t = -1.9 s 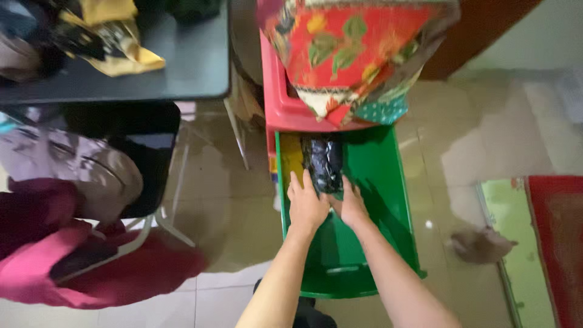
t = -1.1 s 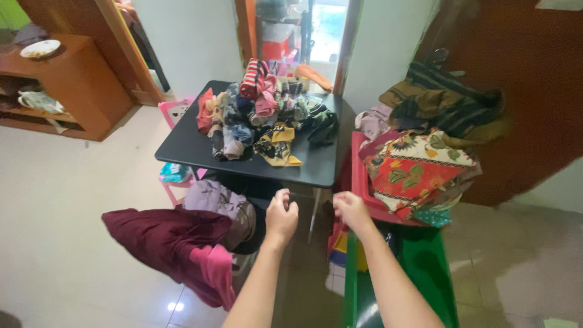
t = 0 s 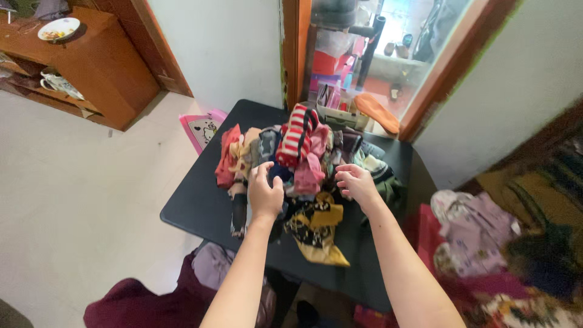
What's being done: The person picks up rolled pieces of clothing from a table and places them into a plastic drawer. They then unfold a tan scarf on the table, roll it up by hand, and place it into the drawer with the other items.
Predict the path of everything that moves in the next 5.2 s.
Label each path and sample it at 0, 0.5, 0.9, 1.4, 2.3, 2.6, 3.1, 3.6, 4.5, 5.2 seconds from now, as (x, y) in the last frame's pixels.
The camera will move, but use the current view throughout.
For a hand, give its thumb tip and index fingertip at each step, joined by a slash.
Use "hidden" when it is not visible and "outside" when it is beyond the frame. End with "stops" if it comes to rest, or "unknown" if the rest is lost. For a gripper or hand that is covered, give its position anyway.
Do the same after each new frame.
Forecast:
red and white striped rolled garment: (297, 135) (307, 134) (264, 166) (281, 174) outside outside outside outside outside outside
pink polka-dot rolled garment: (312, 162) (312, 162) (318, 160) (325, 161) outside outside outside outside outside outside
left hand: (276, 177)/(271, 164) (308, 154)/(291, 145) (261, 179)/(257, 175) (269, 177)/(277, 175) (306, 294)/(332, 284) outside outside outside outside outside
right hand: (340, 173)/(337, 170) (327, 169)/(325, 165) (314, 165)/(326, 158) (313, 169)/(334, 156) (349, 303)/(349, 276) outside outside outside outside outside

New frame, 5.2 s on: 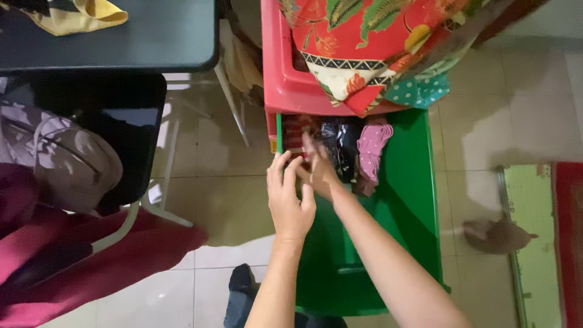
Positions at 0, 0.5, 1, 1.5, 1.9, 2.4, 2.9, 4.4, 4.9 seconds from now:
left hand: (304, 184)/(298, 160) (301, 183)/(295, 158) (300, 184)/(296, 157) (262, 188)/(254, 151) outside outside outside outside (5, 77)/(59, 93)
right hand: (293, 165)/(307, 133) (293, 170)/(305, 134) (307, 168)/(320, 143) (298, 175)/(304, 152) (70, 75)/(77, 44) outside outside outside (217, 110)/(204, 103)

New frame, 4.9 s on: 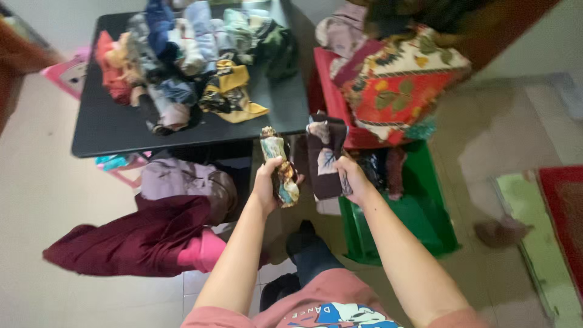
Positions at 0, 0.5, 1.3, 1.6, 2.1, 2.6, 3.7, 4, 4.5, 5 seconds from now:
cream, teal and brown patterned rolled cloth: (280, 168) (354, 201) (361, 203) (367, 200) (384, 181) (386, 172) (387, 171) (390, 169) (389, 179) (389, 179)
dark purple leaf-print rolled cloth: (327, 157) (397, 204) (373, 172) (365, 175) stops
left hand: (280, 158)/(287, 161) (352, 193)/(352, 192) (356, 201)/(356, 198) (365, 198)/(363, 194) (387, 172)/(379, 171) (391, 170)/(374, 171) (386, 177)/(379, 167) (389, 173)/(384, 167) (362, 180)/(356, 164) (360, 184)/(355, 166)
right hand: (336, 161)/(327, 159) (393, 211)/(386, 198) (371, 180)/(374, 170) (365, 185)/(369, 174) (389, 178)/(398, 172) (400, 184)/(398, 176) (386, 184)/(385, 168) (381, 176)/(393, 162) (372, 194)/(373, 174) (370, 188)/(370, 172)

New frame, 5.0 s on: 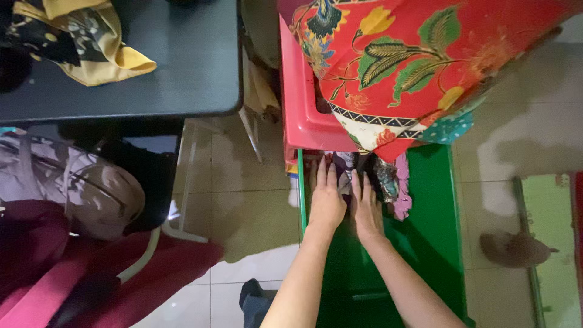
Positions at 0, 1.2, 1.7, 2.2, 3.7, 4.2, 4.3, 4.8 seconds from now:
tan-yellow and black scarf: (84, 44) (84, 44) (84, 44) (141, 67) outside outside outside outside
left hand: (335, 192)/(330, 163) outside (18, 67)/(12, 36) (120, 67)/(118, 69) outside/(69, 1) outside outside outside
right hand: (353, 196)/(355, 171) (67, 175)/(60, 104) (145, 42)/(145, 20) (134, 54)/(163, 42) outside outside outside outside/(7, 90)

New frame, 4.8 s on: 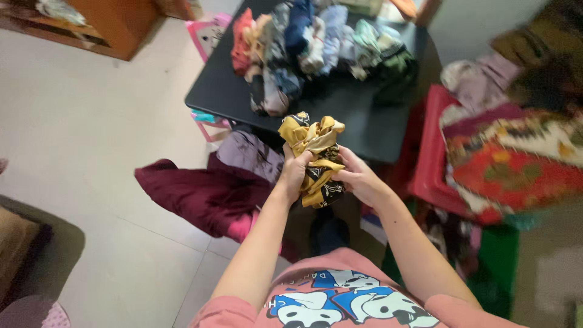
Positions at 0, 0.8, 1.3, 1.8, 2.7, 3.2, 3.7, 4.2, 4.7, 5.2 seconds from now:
tan-yellow and black scarf: (315, 159) (427, 307) (469, 274) (446, 248) (448, 249) (468, 253) stops
left hand: (313, 155)/(302, 139) (432, 306)/(407, 264) (435, 286)/(439, 268) (425, 254)/(426, 251) (421, 255)/(441, 243) (431, 277)/(445, 244) (385, 258)/(383, 221) (337, 178)/(331, 147) (323, 115)/(323, 97) (311, 62)/(297, 45)
right hand: (334, 174)/(330, 148) (404, 319)/(434, 291) (455, 283)/(475, 273) (437, 253)/(451, 242) (438, 240)/(449, 231) (440, 264)/(464, 250) (403, 245)/(414, 228) (377, 177)/(378, 162) (357, 127)/(355, 122) (327, 85)/(323, 80)

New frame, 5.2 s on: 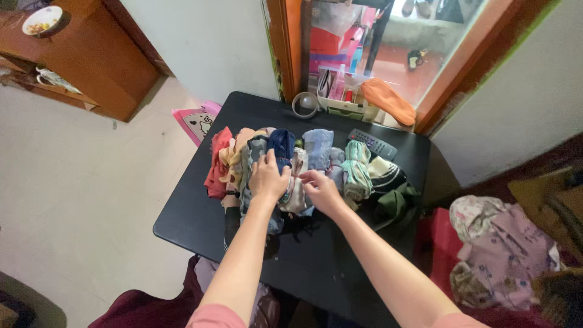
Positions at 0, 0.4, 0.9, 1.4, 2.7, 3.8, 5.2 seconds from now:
navy and white rolled garment: (281, 151) (277, 159) (268, 179) (229, 285) outside outside outside
pale striped rolled cloth: (295, 180) (294, 182) (303, 187) (293, 233) outside outside outside
left hand: (285, 165)/(269, 146) (285, 161)/(258, 152) (277, 164)/(274, 158) (252, 225)/(264, 220) outside outside outside
right hand: (307, 185)/(303, 177) (296, 182)/(306, 174) (301, 185)/(308, 172) (296, 215)/(301, 200) outside outside outside

